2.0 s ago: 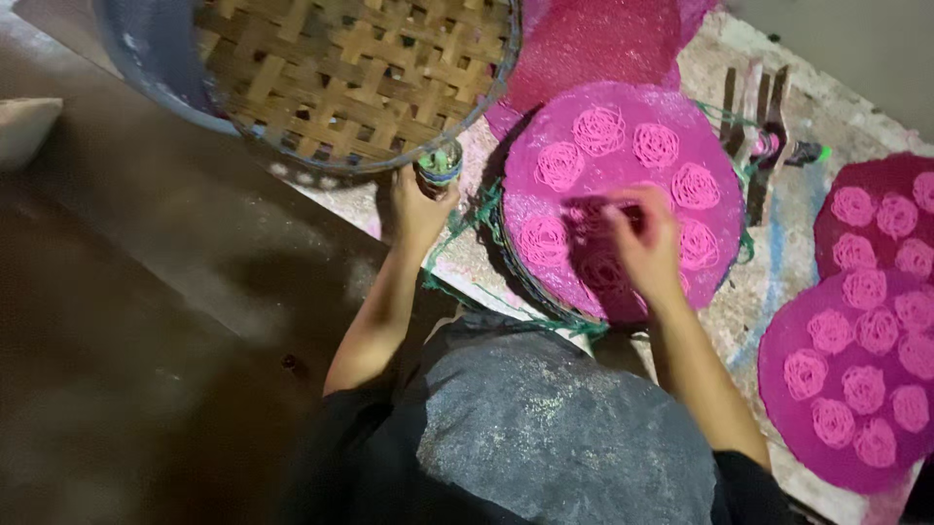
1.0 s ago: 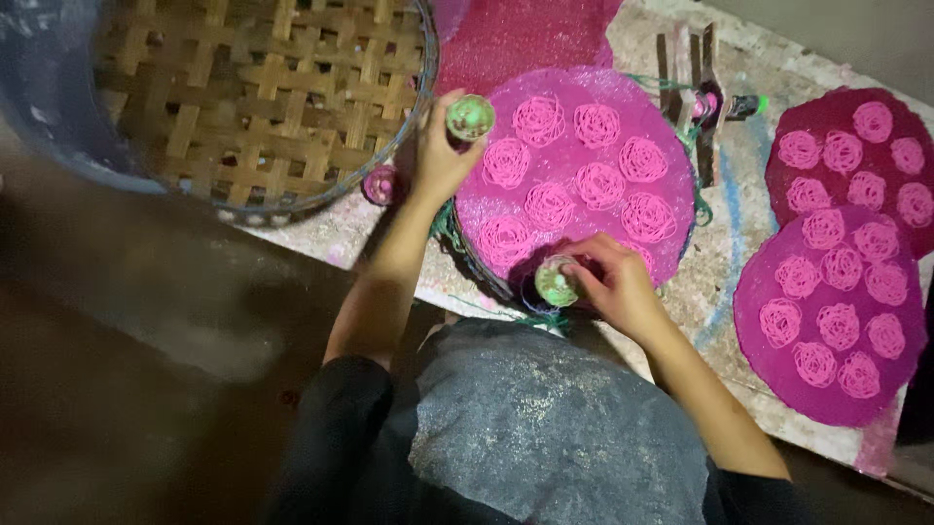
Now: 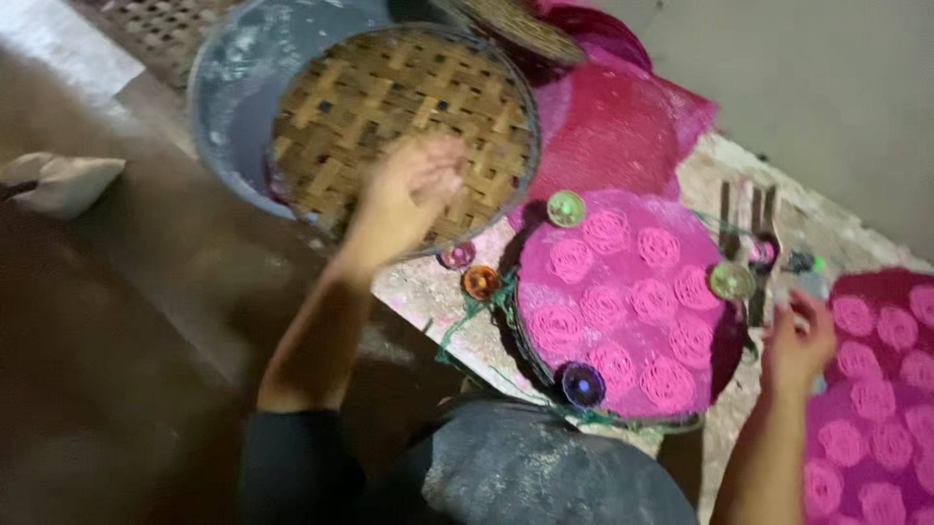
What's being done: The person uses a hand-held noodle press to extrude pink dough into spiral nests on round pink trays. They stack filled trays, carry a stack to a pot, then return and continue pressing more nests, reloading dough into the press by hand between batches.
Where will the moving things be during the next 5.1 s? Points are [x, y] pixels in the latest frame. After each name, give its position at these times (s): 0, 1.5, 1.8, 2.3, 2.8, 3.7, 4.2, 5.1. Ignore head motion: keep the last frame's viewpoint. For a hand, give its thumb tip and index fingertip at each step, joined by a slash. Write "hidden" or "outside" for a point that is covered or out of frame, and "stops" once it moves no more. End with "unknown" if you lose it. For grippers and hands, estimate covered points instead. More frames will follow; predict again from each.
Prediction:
small pink plastic cup: [457, 254] [457, 254] [457, 254] [457, 254] [457, 254] [457, 254] [457, 254] [446, 238]
woven bamboo tray: [401, 139] [556, 174] [727, 344] [611, 310] [650, 352] [650, 352] [650, 352] hidden
magenta mat with noodle nests: [873, 445] [873, 445] [873, 445] [873, 445] [873, 445] [823, 490] [878, 515] [623, 294]
left hand: [448, 188]/[449, 155] [358, 113]/[375, 83] [551, 279]/[557, 243] [482, 268]/[485, 240] [611, 379]/[622, 361] [732, 392]/[719, 373] [780, 376]/[783, 357] [454, 252]/[453, 230]
right hand: [780, 306]/[793, 295] [888, 371]/[833, 301] [861, 379]/[899, 348] [718, 331]/[738, 307] [828, 488]/[881, 485] outside outside [748, 295]/[756, 289]

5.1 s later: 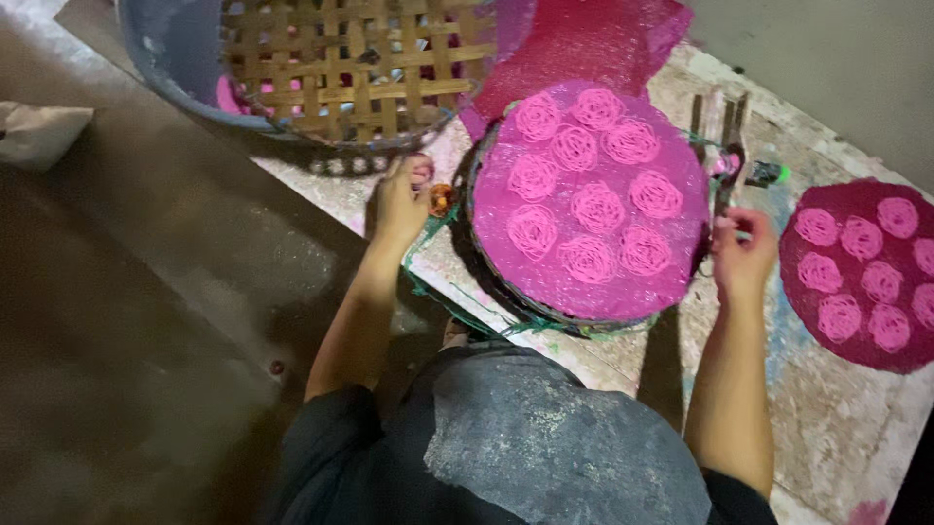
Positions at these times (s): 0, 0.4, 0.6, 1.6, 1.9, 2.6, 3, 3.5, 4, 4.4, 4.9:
small orange plastic cup: [439, 200] [439, 200] [446, 194] [478, 166] [491, 162] [488, 143] [488, 143] [488, 143] hidden hidden hidden
small pink plastic cup: [419, 169] [413, 171] [439, 197] [590, 305] [639, 271] [687, 165] [691, 162] [691, 162] [691, 162] hidden hidden
woven bamboo tray: [358, 51] [358, 51] [358, 51] [358, 51] [358, 51] [341, 27] [321, 19] [303, 16] [524, 120] [576, 207] [546, 206]
left hand: [430, 188]/[428, 165] [434, 188]/[425, 166] [446, 218]/[436, 173] [493, 191]/[455, 124] [502, 193]/[461, 116] [329, 131]/[331, 138] [292, 94]/[300, 88] [265, 7]/[277, 11] [409, 215]/[411, 194] [464, 246]/[455, 216] [439, 235]/[417, 216]
right hand: [722, 219]/[729, 213] [743, 239]/[751, 230] [745, 243]/[753, 236] [595, 293]/[588, 290] [657, 258]/[652, 248] [685, 161]/[691, 145] [629, 171]/[630, 154] [625, 208]/[622, 193] [714, 238]/[720, 194] [670, 291]/[705, 266] [685, 314]/[706, 292]

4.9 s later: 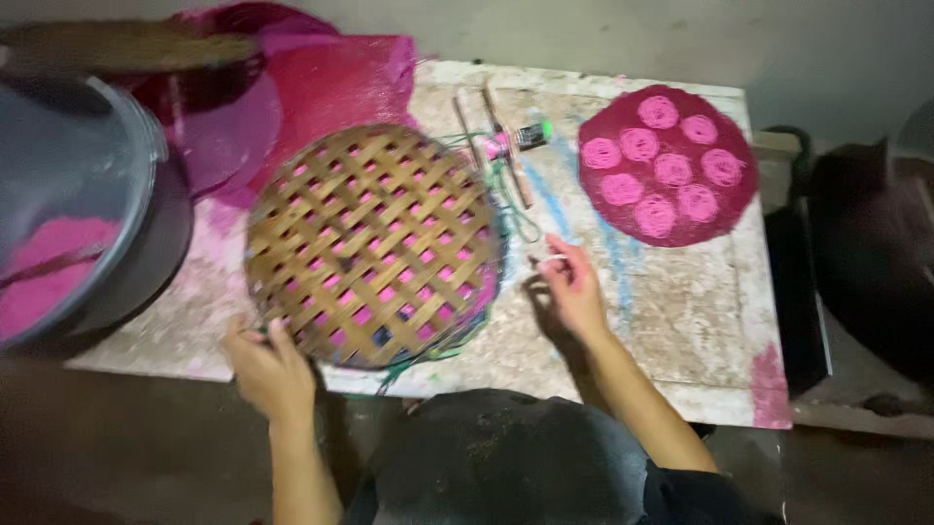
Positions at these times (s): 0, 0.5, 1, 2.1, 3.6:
woven bamboo tray: [372, 244] [354, 249] [354, 249] [354, 249] hidden
dark red mat with noodle nests: [667, 165] [659, 170] [651, 180] [672, 216] [394, 227]
left hand: [278, 321]/[249, 315] [586, 150]/[583, 138] [581, 133]/[568, 124] [627, 150]/[622, 148] [260, 325]/[229, 308]
right hand: [544, 270]/[550, 243] [722, 197]/[735, 200] [724, 204]/[726, 211] [746, 245]/[748, 245] [530, 141]/[529, 142]

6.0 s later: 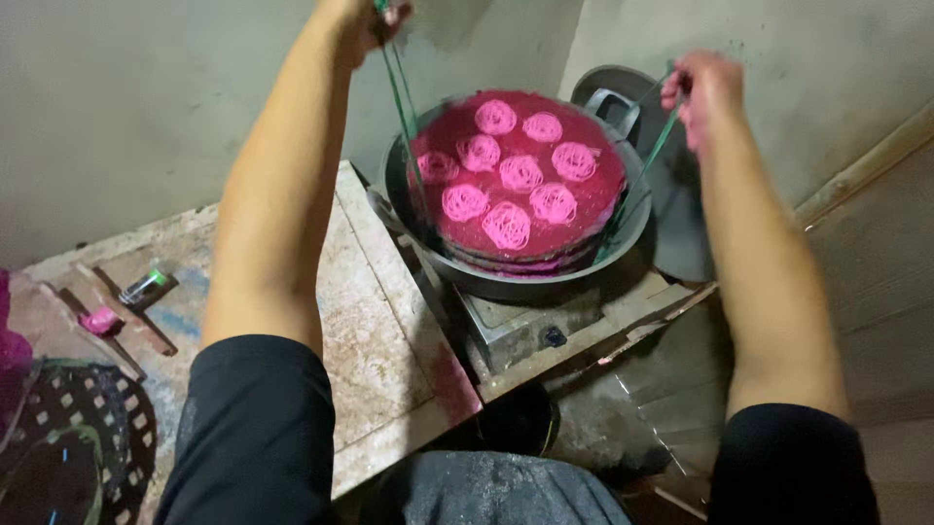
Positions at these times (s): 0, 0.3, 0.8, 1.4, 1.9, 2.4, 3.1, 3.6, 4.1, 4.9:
dark red mat with noodle nests: [515, 172] [512, 182] [481, 188] [481, 188] [481, 188] hidden hidden hidden hidden hidden
green carrying string: [401, 102] [391, 130] [352, 215] [352, 215] [352, 215] [352, 215] hidden hidden hidden hidden
large metal pot lid: [664, 168] [664, 168] [664, 168] [634, 171] [600, 153] [501, 158] [459, 181] [459, 181] [459, 181] hidden
left hand: outside outside/[367, 3] [192, 221]/[175, 211] [231, 391]/[208, 365] [294, 365]/[271, 334] [464, 275]/[442, 235] [420, 265]/[384, 234] [380, 304]/[340, 281] outside outside
right hand: [682, 47]/[677, 59] [691, 114]/[691, 108] [761, 191]/[747, 183] [657, 100]/[641, 129] [687, 77]/[689, 93] [494, 41]/[505, 44] [425, 85]/[442, 84] [423, 83]/[424, 62] [231, 511]/[197, 514] outside

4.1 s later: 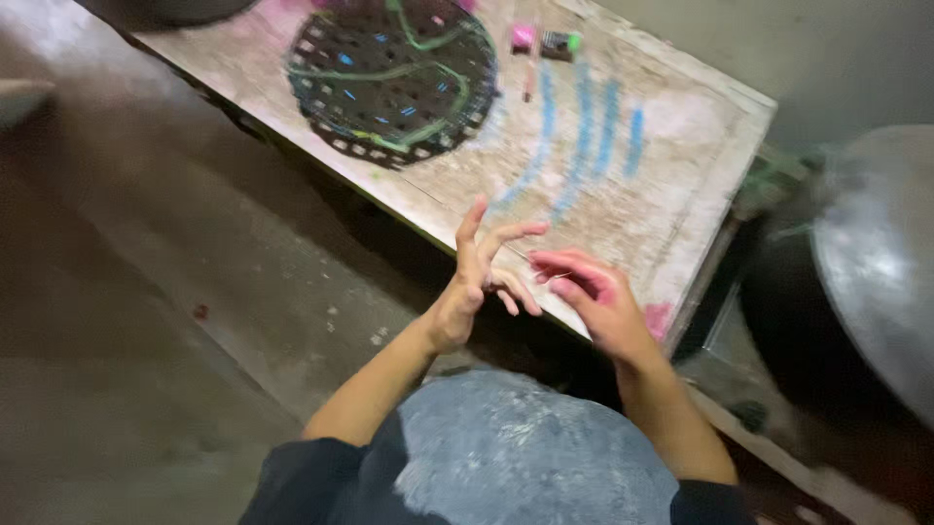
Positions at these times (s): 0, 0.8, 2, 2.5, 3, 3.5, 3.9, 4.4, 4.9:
woven bamboo tray: hidden hidden outside [653, 16] [647, 98] [627, 79] stops
left hand: [469, 289]/[476, 193] [276, 206]/[273, 187] [183, 46]/[188, 34] [326, 73]/[326, 45] [327, 67]/[327, 53] outside [348, 110]/[360, 99] [337, 105]/[344, 81] [341, 98]/[330, 58]
right hand: [552, 286]/[537, 264] [358, 192]/[344, 186] outside [651, 99]/[651, 88] [606, 150]/[624, 131] [454, 38]/[457, 37] [432, 115]/[476, 89] [464, 156]/[474, 144] [559, 90]/[585, 80]

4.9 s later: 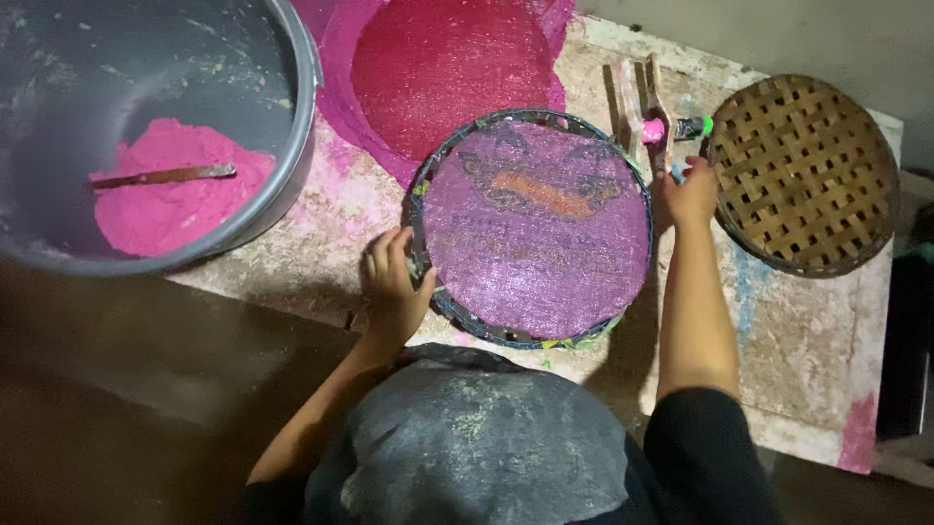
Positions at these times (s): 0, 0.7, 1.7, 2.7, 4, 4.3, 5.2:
wooden hand-held noodle press: [648, 128] [614, 197] [513, 225] [518, 199] [487, 164] [501, 141] [527, 166]
left hand: [434, 273]/[412, 235] [439, 175]/[452, 126] [416, 141]/[433, 160] [464, 197]/[482, 196] [394, 84]/[428, 106] [412, 69]/[446, 82] [424, 57]/[469, 73]
right hand: [657, 169]/[685, 152] [669, 261]/[628, 250] [568, 255]/[591, 298] [577, 235]/[572, 250] [537, 186]/[541, 216] [552, 171]/[559, 199] [586, 187]/[579, 231]

